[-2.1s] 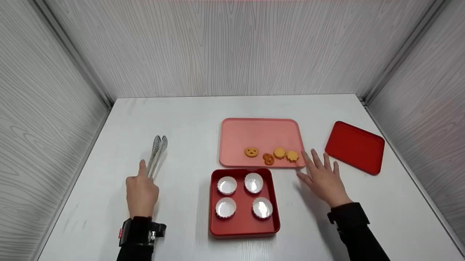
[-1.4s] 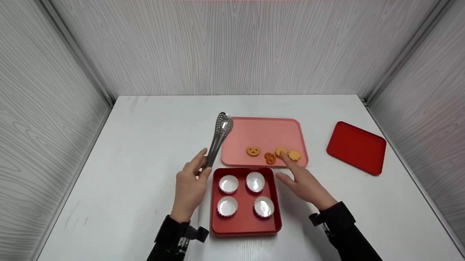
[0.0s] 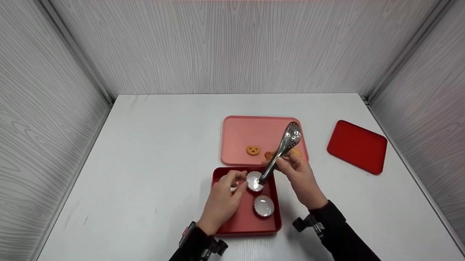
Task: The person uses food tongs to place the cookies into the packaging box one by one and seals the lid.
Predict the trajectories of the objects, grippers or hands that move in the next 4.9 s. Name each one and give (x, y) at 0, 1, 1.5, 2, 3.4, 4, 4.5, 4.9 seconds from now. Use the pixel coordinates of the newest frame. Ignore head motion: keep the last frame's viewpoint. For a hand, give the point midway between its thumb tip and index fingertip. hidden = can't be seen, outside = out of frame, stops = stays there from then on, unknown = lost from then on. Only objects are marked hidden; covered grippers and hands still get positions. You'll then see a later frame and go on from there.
metal food tongs: (282, 151) (306, 145) (310, 143) (311, 148) (306, 161) (308, 159) (306, 157) (289, 168)
scalloped yellow cookie: (296, 153) (296, 153) (296, 153) (296, 153) (296, 153) (298, 151) (297, 146) (276, 158)
left hand: (244, 176) (207, 180) (211, 179) stops
right hand: (270, 152) (300, 145) (307, 145) (310, 151) (307, 163) (309, 161) (308, 160) (291, 170)

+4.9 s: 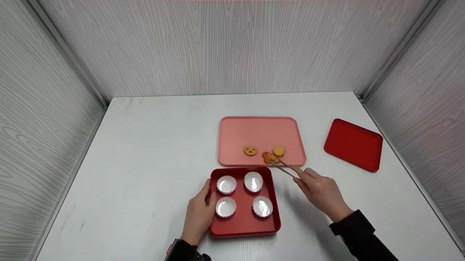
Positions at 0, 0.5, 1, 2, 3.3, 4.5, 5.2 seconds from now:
metal food tongs: (286, 167) (267, 183) (265, 183) (271, 185) (273, 180) (290, 159) (291, 158)
scalloped yellow cookie: (273, 158) (254, 177) (254, 179) (258, 182) stops
right hand: (289, 170) (274, 184) (270, 182) (278, 186) (281, 179) (294, 162) (293, 159)

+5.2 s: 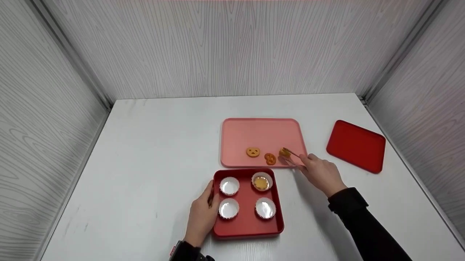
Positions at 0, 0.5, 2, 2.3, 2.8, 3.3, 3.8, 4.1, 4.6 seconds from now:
metal food tongs: (294, 159) (295, 158) (296, 155) (289, 155) (267, 166) (248, 181) (243, 186) stops
round yellow cookie: (284, 153) (286, 152) (286, 149) (279, 149) (255, 160) (237, 178) (231, 183) stops
right hand: (296, 160) (298, 160) (300, 159) (295, 159) (275, 170) (258, 182) (252, 183) (252, 183) (249, 184)

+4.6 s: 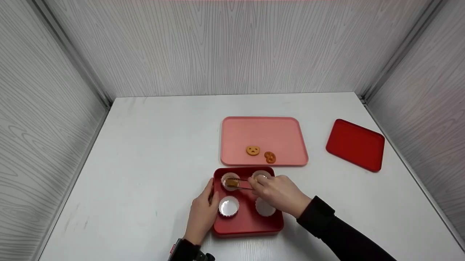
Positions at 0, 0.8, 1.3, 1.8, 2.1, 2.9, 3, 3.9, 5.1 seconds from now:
metal food tongs: (243, 184) (246, 180) (257, 172) (266, 161) (274, 157) (281, 159) (282, 159) (279, 158) (277, 156)
right hand: (249, 182) (255, 180) (264, 172) (271, 164) (279, 161) (284, 164) (284, 165) (281, 163) (279, 159)

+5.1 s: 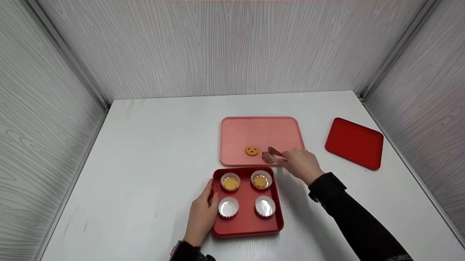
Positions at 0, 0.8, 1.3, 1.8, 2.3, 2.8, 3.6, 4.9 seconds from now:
metal food tongs: (276, 156) (276, 152) (274, 151) (279, 159) (278, 183) (278, 201) (277, 205) (277, 187)
pretzel-shaped brown cookie: (269, 157) (268, 153) (266, 151) (267, 156) (267, 179) (267, 199) (266, 205) (263, 204)
right hand: (278, 159) (280, 155) (280, 154) (284, 163) (287, 185) (287, 202) (283, 206) (287, 190)

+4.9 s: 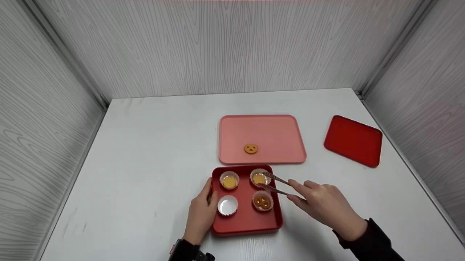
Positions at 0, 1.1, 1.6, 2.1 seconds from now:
metal food tongs: (276, 185) (278, 156) (273, 156) (270, 153)
right hand: (286, 188) (282, 158) (276, 158) (272, 153)

